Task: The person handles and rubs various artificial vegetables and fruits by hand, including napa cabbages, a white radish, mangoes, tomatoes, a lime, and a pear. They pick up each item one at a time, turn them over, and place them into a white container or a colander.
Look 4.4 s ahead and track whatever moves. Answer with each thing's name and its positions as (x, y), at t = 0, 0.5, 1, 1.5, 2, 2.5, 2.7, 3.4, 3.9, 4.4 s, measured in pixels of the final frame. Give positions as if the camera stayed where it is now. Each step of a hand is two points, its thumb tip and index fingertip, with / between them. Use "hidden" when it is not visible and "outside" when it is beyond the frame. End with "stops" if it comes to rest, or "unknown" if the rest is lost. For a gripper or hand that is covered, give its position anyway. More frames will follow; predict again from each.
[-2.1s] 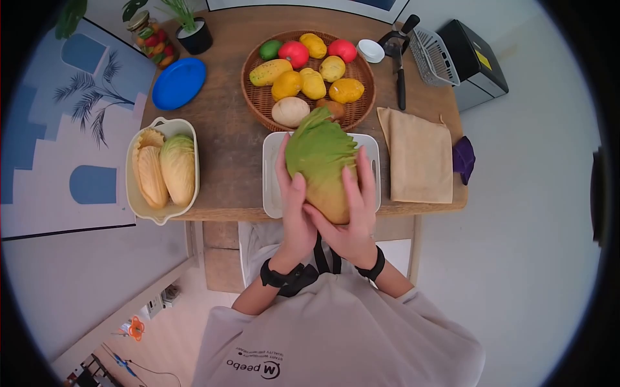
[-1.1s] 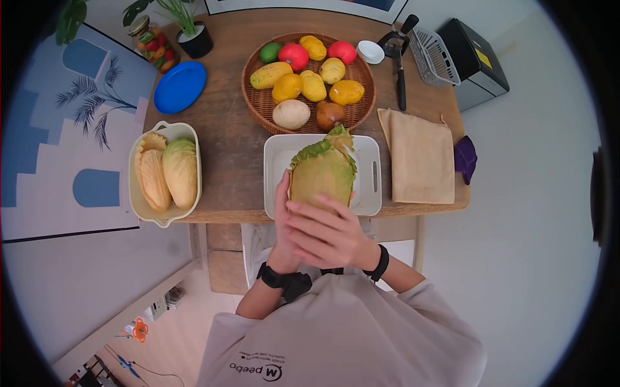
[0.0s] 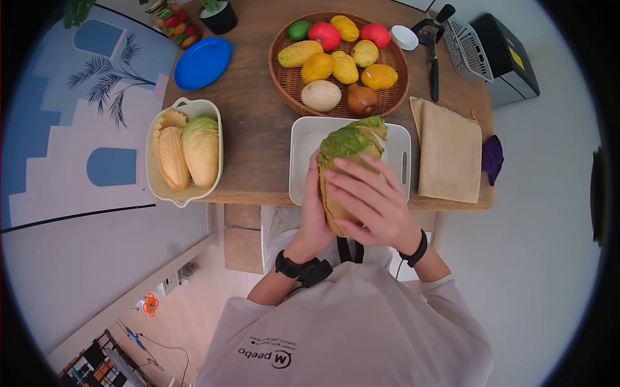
napa cabbage with dark green leafy tip: (349, 174) (346, 183) (343, 187) (345, 184) (349, 184) (329, 199) (259, 192) (162, 74) (185, 46) (192, 53)
left hand: (311, 163)/(336, 151) (305, 172)/(342, 160) (308, 181)/(344, 165) (297, 173)/(335, 161) (303, 191)/(339, 171) (280, 181)/(341, 173) (222, 192)/(271, 159) (183, 67)/(149, 56) (198, 55)/(166, 38) (200, 67)/(172, 51)
right hand: (334, 221)/(331, 193) (340, 230)/(341, 194) (328, 252)/(331, 207) (334, 238)/(331, 197) (325, 247)/(324, 222) (323, 263)/(316, 244) (373, 199)/(382, 169) (373, 179)/(376, 159) (375, 181)/(381, 166) (374, 182)/(380, 170)

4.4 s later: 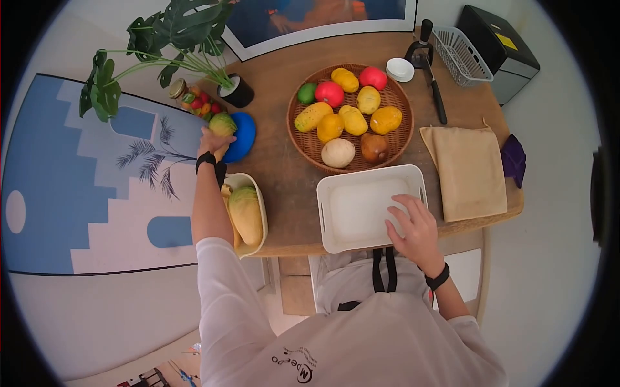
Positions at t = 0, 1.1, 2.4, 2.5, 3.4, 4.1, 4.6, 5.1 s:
napa cabbage with dark green leafy tip: (222, 129) (211, 144) stops
napa cabbage with pale green tip: (246, 214) (246, 209) (234, 125) (238, 123) (240, 132) stops
pale yellow napa cabbage: (230, 211) (230, 211) (230, 211) (230, 211) (230, 211) (223, 206) (240, 210) (196, 145)
left hand: (232, 139)/(204, 127) (257, 219)/(232, 200) (241, 138)/(213, 119) (246, 135)/(221, 114) (246, 146)/(220, 124) (237, 220)/(207, 208) (252, 215)/(226, 204) (209, 153)/(177, 149)
right hand: (392, 222)/(395, 211) (391, 220)/(390, 211) (390, 223)/(393, 223) stops

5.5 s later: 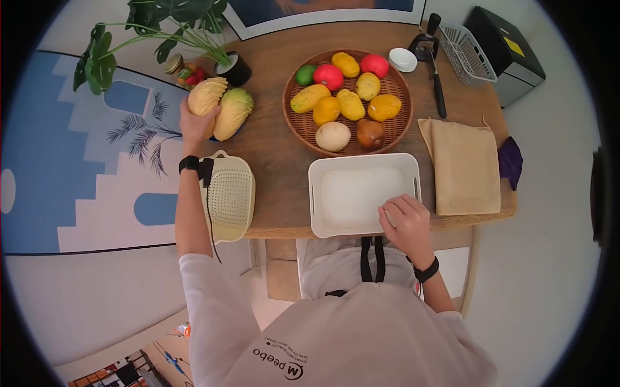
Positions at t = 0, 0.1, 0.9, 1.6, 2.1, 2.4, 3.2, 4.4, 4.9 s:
round white radish: hidden hidden hidden (339, 128) (378, 209) (376, 202) (368, 207) (364, 206) (371, 198)
left hand: (218, 107)/(188, 96) (217, 110)/(187, 99) (220, 98)/(201, 89) (352, 140)/(335, 112) (369, 186)/(383, 186) (366, 184)/(380, 184) (356, 182)/(372, 186) (355, 185)/(371, 186) (359, 182)/(373, 180)
right hand: (383, 209)/(389, 213) (383, 209)/(389, 214) (384, 208)/(390, 211) (383, 212)/(391, 211) (369, 222)/(373, 186) (367, 212)/(380, 182) (361, 212)/(364, 190) (357, 220)/(351, 200) (365, 201)/(369, 183)

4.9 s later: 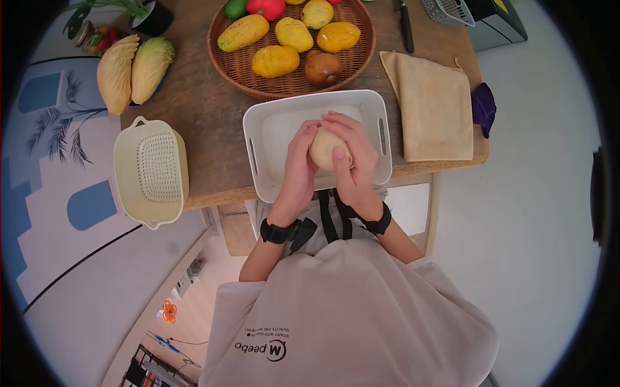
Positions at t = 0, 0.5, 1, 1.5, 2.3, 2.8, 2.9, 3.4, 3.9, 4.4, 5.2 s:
round white radish: (329, 149) (317, 166) (327, 164) (326, 170) (330, 155) (331, 159) (331, 164) (327, 158) (322, 162) (327, 162) (316, 166)
left hand: (310, 128)/(329, 124) (297, 136)/(319, 127) (311, 131)/(333, 128) (309, 131)/(332, 132) (316, 135)/(334, 126) (333, 146)/(337, 136) (336, 149)/(339, 141) (307, 132)/(330, 132) (308, 136)/(330, 132) (305, 134)/(330, 132) (300, 134)/(322, 124)
right hand: (321, 155)/(326, 131) (305, 183)/(304, 150) (332, 156)/(326, 129) (328, 168)/(317, 148) (325, 155)/(327, 133) (329, 148)/(326, 136) (323, 159)/(318, 150) (319, 169)/(320, 138) (320, 170)/(318, 153) (324, 155)/(321, 129) (319, 163)/(308, 144)

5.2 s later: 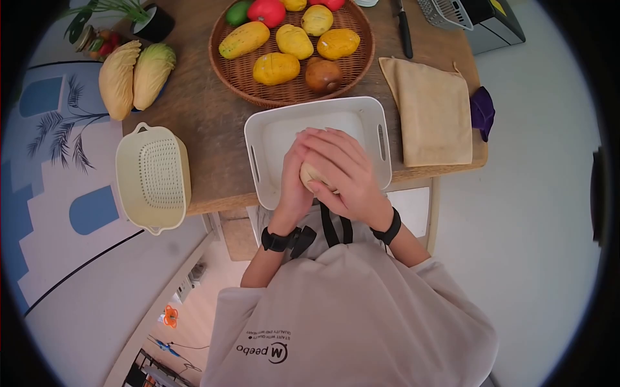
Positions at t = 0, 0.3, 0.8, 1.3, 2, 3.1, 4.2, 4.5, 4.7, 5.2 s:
round white radish: (317, 173) (317, 176) (317, 172) (314, 194) (322, 200) (331, 180) (322, 194) (321, 194) stops
left hand: (301, 141)/(323, 131) (307, 144)/(327, 136) (298, 145)/(321, 138) (293, 156)/(314, 144) (299, 177)/(320, 160) (295, 166)/(324, 146) (300, 168)/(331, 166) (319, 177)/(341, 172) (299, 165)/(319, 158) (300, 163)/(333, 149)
right hand: (320, 171)/(309, 152) (311, 182)/(302, 165) (314, 183)/(310, 168) (316, 197)/(301, 179) (339, 205)/(317, 175) (313, 200)/(318, 163) (311, 231)/(306, 225) (307, 229)/(300, 219) (315, 197)/(315, 177) (313, 220)/(306, 206)

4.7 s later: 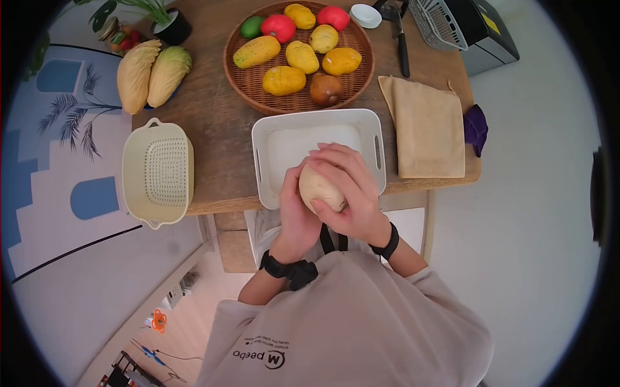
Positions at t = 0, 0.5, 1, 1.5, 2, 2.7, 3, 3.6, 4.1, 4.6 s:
round white radish: (322, 188) (319, 187) (319, 190) (305, 200) (309, 196) (316, 189) (310, 209) (305, 202) (320, 184) (313, 205)
left hand: (301, 166)/(320, 161) (303, 163)/(333, 152) (297, 170)/(321, 160) (285, 170)/(300, 168) (294, 170)/(315, 167) (302, 180)/(332, 162) (295, 181)/(319, 168) (286, 170)/(313, 158) (296, 167)/(322, 158) (301, 181)/(326, 168)
right hand: (315, 192)/(316, 172) (312, 215)/(307, 199) (320, 205)/(310, 178) (299, 232)/(294, 219) (302, 223)/(297, 211) (300, 217)/(296, 208) (301, 228)/(291, 215) (311, 205)/(304, 191) (317, 197)/(311, 185) (295, 218)/(292, 206)

